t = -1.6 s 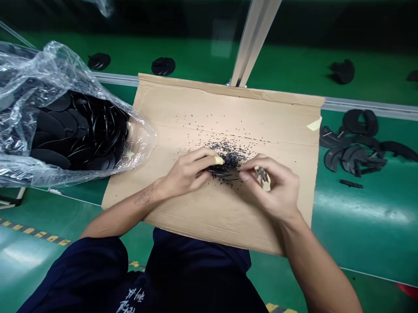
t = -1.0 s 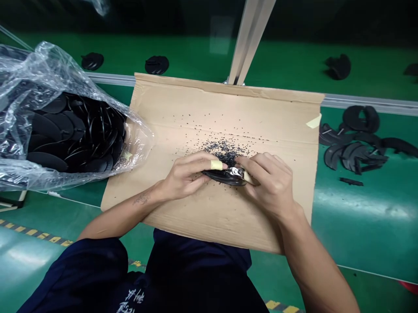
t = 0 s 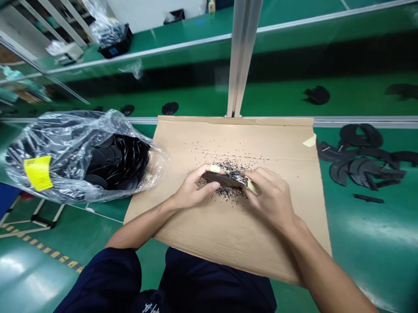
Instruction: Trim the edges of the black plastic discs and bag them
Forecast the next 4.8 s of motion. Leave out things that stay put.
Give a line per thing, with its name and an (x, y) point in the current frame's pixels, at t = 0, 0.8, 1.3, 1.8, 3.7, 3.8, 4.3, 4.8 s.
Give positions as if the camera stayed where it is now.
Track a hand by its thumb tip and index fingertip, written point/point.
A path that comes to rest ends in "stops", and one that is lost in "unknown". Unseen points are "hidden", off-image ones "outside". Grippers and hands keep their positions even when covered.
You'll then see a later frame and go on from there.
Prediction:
yellow-handled cutting pliers: (247, 183) (242, 180) (245, 176) (243, 181) hidden (256, 166) (241, 180) (243, 178)
black plastic disc: (221, 179) (203, 122) (207, 108) (193, 109) stops
black plastic disc: hidden hidden hidden hidden hidden hidden (203, 166) (216, 179)
black crescent-shaped plastic piece: (317, 95) (317, 95) (317, 95) (317, 95) hidden (235, 166) (219, 181) (229, 185)
left hand: (217, 182)/(221, 172) (204, 119)/(209, 119) (220, 111)/(220, 109) (227, 172)/(228, 171) (137, 154)/(135, 159) (129, 153)/(126, 157) (190, 166)/(197, 159) (217, 174)/(218, 162)
right hand: (246, 179)/(238, 176) (243, 178)/(242, 177) (249, 179)/(247, 173) (247, 183)/(243, 176) unknown

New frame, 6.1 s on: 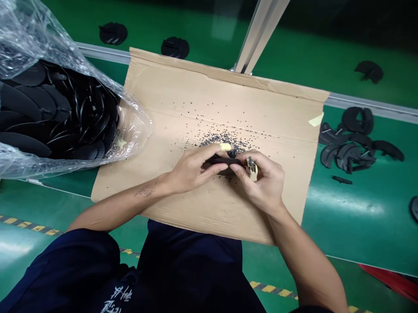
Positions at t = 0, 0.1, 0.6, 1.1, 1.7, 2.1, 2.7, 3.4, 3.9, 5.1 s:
yellow-handled cutting pliers: (252, 169) (257, 174) (252, 178) (251, 177) (262, 167) (257, 158) (241, 167) (244, 167) (244, 167) (250, 168)
black plastic disc: (222, 163) (221, 164) (222, 170) (220, 168) (215, 162) (214, 160) (215, 163) (216, 166) (216, 163) (220, 161)
left hand: (228, 166)/(233, 153) (230, 167)/(232, 152) (229, 173)/(232, 158) (229, 174)/(236, 158) (227, 165)/(231, 153) (227, 163)/(228, 153) (226, 168)/(229, 156) (229, 174)/(230, 160) (230, 173)/(231, 159) (227, 163)/(226, 154)
right hand: (228, 164)/(235, 162) (231, 165)/(236, 163) (230, 170)/(232, 168) (228, 169)/(233, 168) (235, 168)/(248, 149) (243, 163)/(245, 138) (232, 172)/(234, 147) (231, 171)/(238, 151) (233, 170)/(234, 155) (234, 164)/(237, 155)

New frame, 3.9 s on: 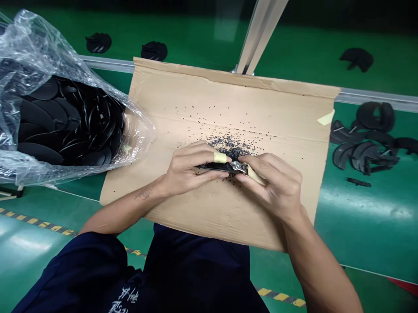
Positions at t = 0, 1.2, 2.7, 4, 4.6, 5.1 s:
yellow-handled cutting pliers: (247, 171) (253, 172) (249, 172) (248, 166) (348, 36) (346, 59)
black plastic disc: (218, 167) (223, 164) (229, 174) (211, 54) (177, 44) (177, 44)
left hand: (231, 178)/(232, 163) (228, 167)/(227, 157) (224, 171)/(238, 165) (208, 43)/(212, 42) (143, 192)/(147, 199) (94, 132)/(94, 138)
right hand: (235, 174)/(235, 159) (236, 168)/(239, 158) (251, 165)/(245, 158) (251, 167)/(247, 159) (344, 43)/(335, 46) unknown

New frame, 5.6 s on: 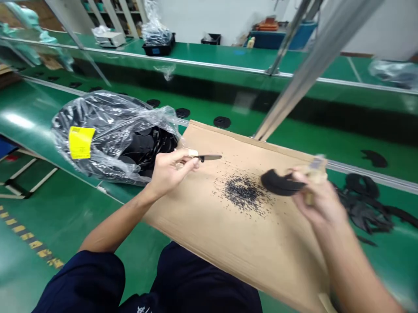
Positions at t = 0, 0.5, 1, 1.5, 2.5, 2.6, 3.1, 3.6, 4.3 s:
yellow-handled cutting pliers: (315, 172) (284, 193) (270, 197) (270, 197) (276, 202) (271, 205) (268, 208) (268, 209) (274, 205)
black plastic disc: (208, 157) (254, 188) (244, 185) (247, 197) (250, 197) (247, 196) (245, 196) (244, 198) (244, 195)
black crescent-shaped plastic piece: (282, 183) (251, 209) (243, 202) (246, 206) hidden hidden hidden hidden hidden
left hand: (197, 159)/(198, 157) (260, 191)/(247, 180) (246, 184)/(239, 168) (246, 193)/(257, 181) (253, 195)/(250, 191) (253, 194)/(251, 190) (254, 202)/(255, 191) (255, 203)/(254, 195) (251, 199)/(255, 189)
right hand: (292, 166)/(294, 167) (266, 192)/(267, 189) (256, 194)/(257, 196) (258, 194)/(256, 196) (258, 194)/(261, 195) (257, 196)/(259, 196) (254, 200)/(255, 199) (251, 201)/(253, 202) (258, 199)/(259, 192)

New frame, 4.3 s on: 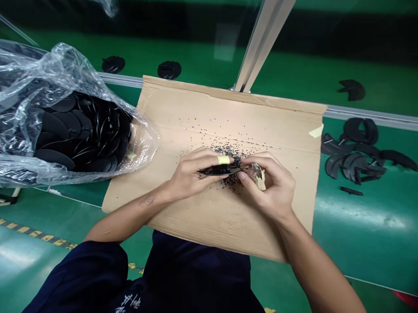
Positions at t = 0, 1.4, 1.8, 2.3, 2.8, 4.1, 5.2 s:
yellow-handled cutting pliers: (259, 177) (246, 169) (246, 168) (244, 169) (255, 175) (252, 171) (250, 175)
left hand: (229, 174)/(234, 160) (231, 174)/(234, 162) (230, 173)/(235, 160) (228, 170)/(236, 155) (226, 168)/(227, 162) (219, 165)/(235, 161) (222, 171)/(237, 165)
right hand: (239, 171)/(239, 162) (248, 167)/(239, 160) (248, 167)/(240, 160) (246, 168)/(239, 160) (241, 170)/(239, 166) (250, 173)/(248, 158) (250, 176)/(245, 165)

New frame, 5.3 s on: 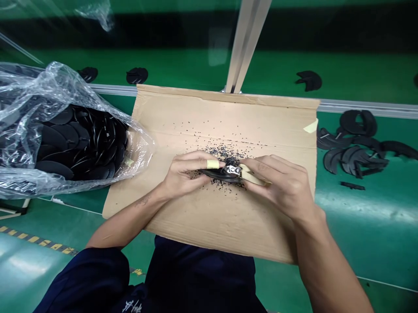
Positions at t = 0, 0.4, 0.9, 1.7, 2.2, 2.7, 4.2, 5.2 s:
yellow-handled cutting pliers: (243, 172) (244, 168) (253, 158) (282, 130) (303, 121) (341, 105) (252, 167) (246, 173)
black plastic disc: (219, 176) (217, 172) (205, 113) (188, 76) stops
black plastic disc: hidden hidden hidden hidden hidden hidden (204, 160) (213, 170)
black crescent-shaped plastic piece: (309, 80) (309, 80) (309, 80) (309, 80) (313, 76) (319, 68) (224, 172) (224, 173)
left hand: (215, 172)/(226, 164) (218, 174)/(228, 162) (187, 95)/(204, 101) (202, 143)/(211, 136) (103, 190)/(112, 191) (111, 140)/(119, 146) (212, 159)/(207, 143) (218, 166)/(221, 150)
right hand: (243, 174)/(237, 163) (243, 168)/(241, 155) (251, 157)/(253, 144) (284, 135)/(274, 129) unknown

